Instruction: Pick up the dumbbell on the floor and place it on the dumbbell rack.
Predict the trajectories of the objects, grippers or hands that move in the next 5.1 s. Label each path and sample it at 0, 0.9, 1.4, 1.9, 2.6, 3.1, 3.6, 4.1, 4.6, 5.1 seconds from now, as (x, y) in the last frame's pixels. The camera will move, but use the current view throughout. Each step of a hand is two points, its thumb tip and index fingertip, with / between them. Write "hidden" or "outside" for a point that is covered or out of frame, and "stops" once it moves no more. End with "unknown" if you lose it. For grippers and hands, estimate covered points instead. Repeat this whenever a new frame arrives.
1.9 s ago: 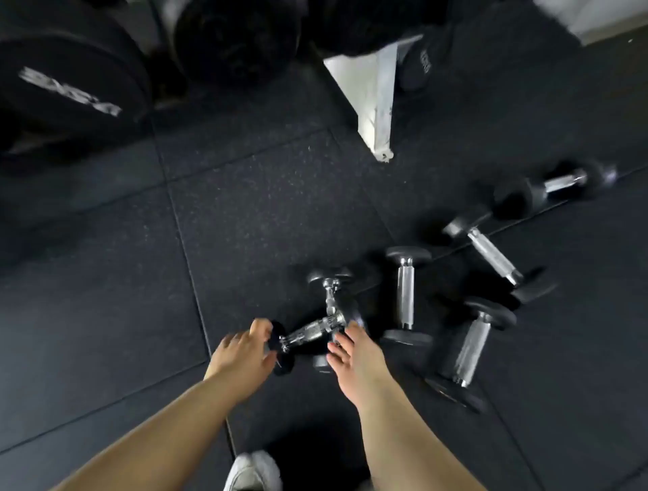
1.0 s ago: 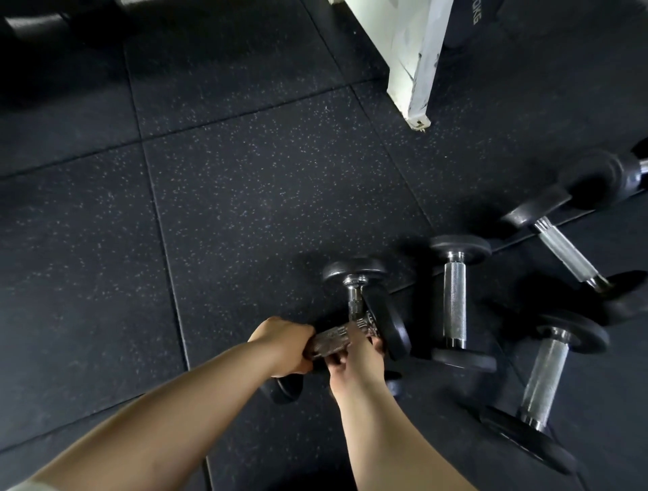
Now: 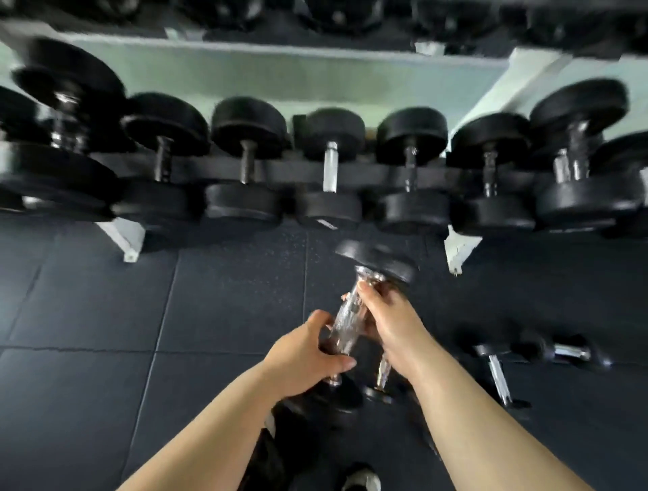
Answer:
small black dumbbell with contoured chrome handle: (349, 322) outside outside outside outside outside outside stops
left hand: (357, 359)/(340, 329) outside outside outside outside outside outside (111, 218)/(92, 220) (343, 306)/(344, 310) (369, 364)/(371, 363)
right hand: (351, 280)/(346, 289) outside outside outside outside outside outside (163, 273)/(146, 264) (398, 360)/(402, 352) (386, 349)/(394, 352)

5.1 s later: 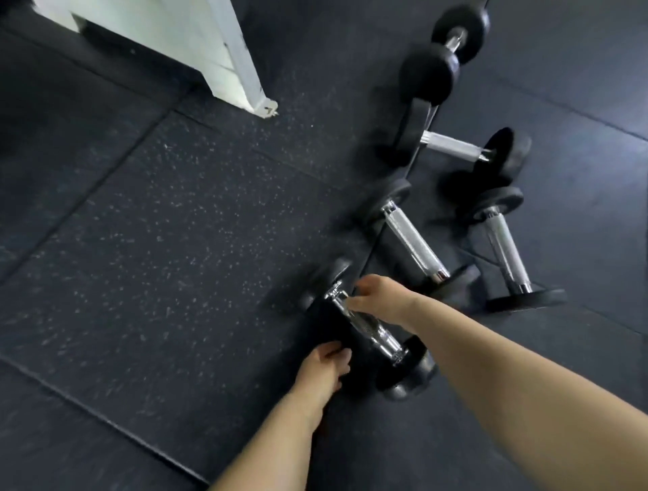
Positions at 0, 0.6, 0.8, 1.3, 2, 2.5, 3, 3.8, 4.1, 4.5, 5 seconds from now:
small black dumbbell with contoured chrome handle: (368, 326) (392, 311) (384, 315) (393, 433) hidden hidden hidden hidden hidden hidden hidden
left hand: (350, 350)/(348, 340) (415, 336)/(412, 332) (411, 342)/(399, 330) outside/(402, 453) unknown
right hand: (339, 296)/(349, 283) (368, 277)/(371, 282) (362, 281)/(362, 286) (352, 285)/(340, 288) unknown

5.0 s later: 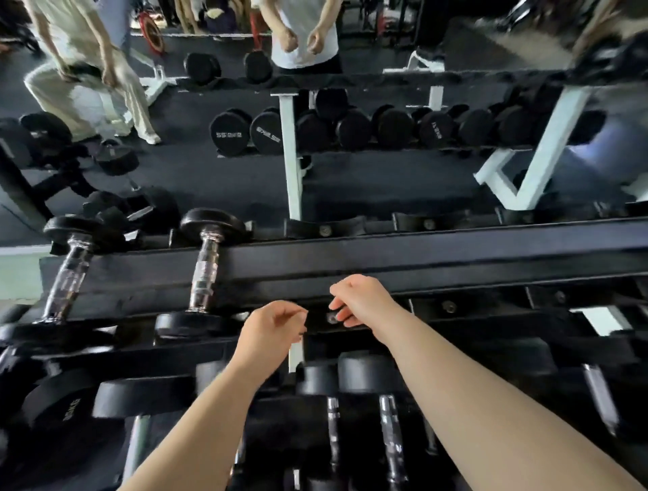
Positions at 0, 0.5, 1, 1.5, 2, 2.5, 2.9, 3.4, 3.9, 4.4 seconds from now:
thin-plate black dumbbell with straight handle: outside outside outside outside outside outside outside outside outside (646, 449)
left hand: (303, 310)/(312, 315) outside outside outside outside outside outside outside outside (633, 449)/(627, 465)
right hand: (333, 288)/(329, 295) outside outside outside outside outside outside outside outside (572, 379)/(566, 386)

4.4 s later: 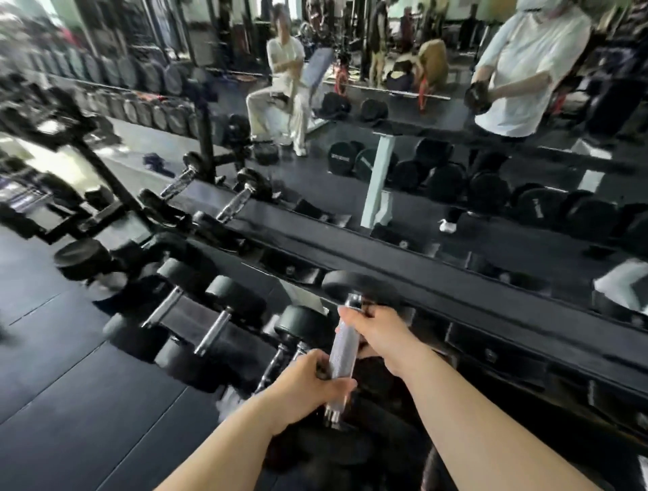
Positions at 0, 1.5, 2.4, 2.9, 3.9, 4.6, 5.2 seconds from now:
thin-plate black dumbbell with straight handle: (343, 358) (295, 231) stops
left hand: (354, 375)/(335, 373) (294, 231)/(295, 229) (289, 236)/(293, 236) outside outside outside unknown
right hand: (337, 306)/(337, 315) (291, 204)/(297, 221) (336, 252)/(332, 262) outside outside outside outside

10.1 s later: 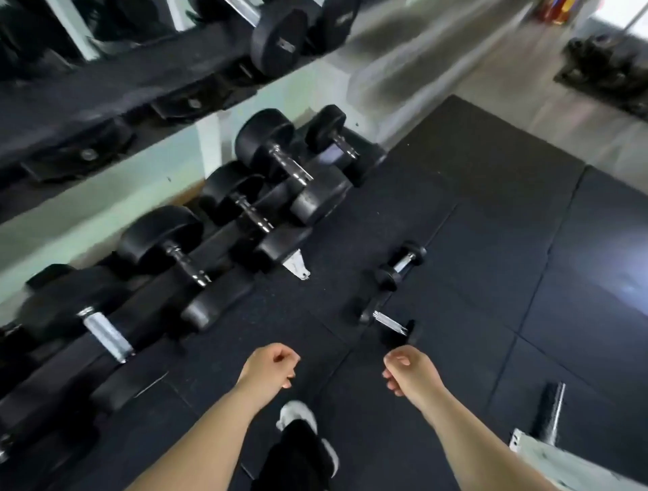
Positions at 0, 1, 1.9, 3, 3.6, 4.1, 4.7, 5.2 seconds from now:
thick-head black dumbbell with straight handle: (390, 323) (386, 323) (388, 327) outside outside outside outside outside
left hand: (293, 357)/(300, 363) (384, 311)/(386, 318) (383, 312)/(383, 311) outside outside outside outside outside
right hand: (391, 361)/(383, 364) (387, 334)/(388, 319) (389, 336)/(388, 333) outside outside outside outside outside

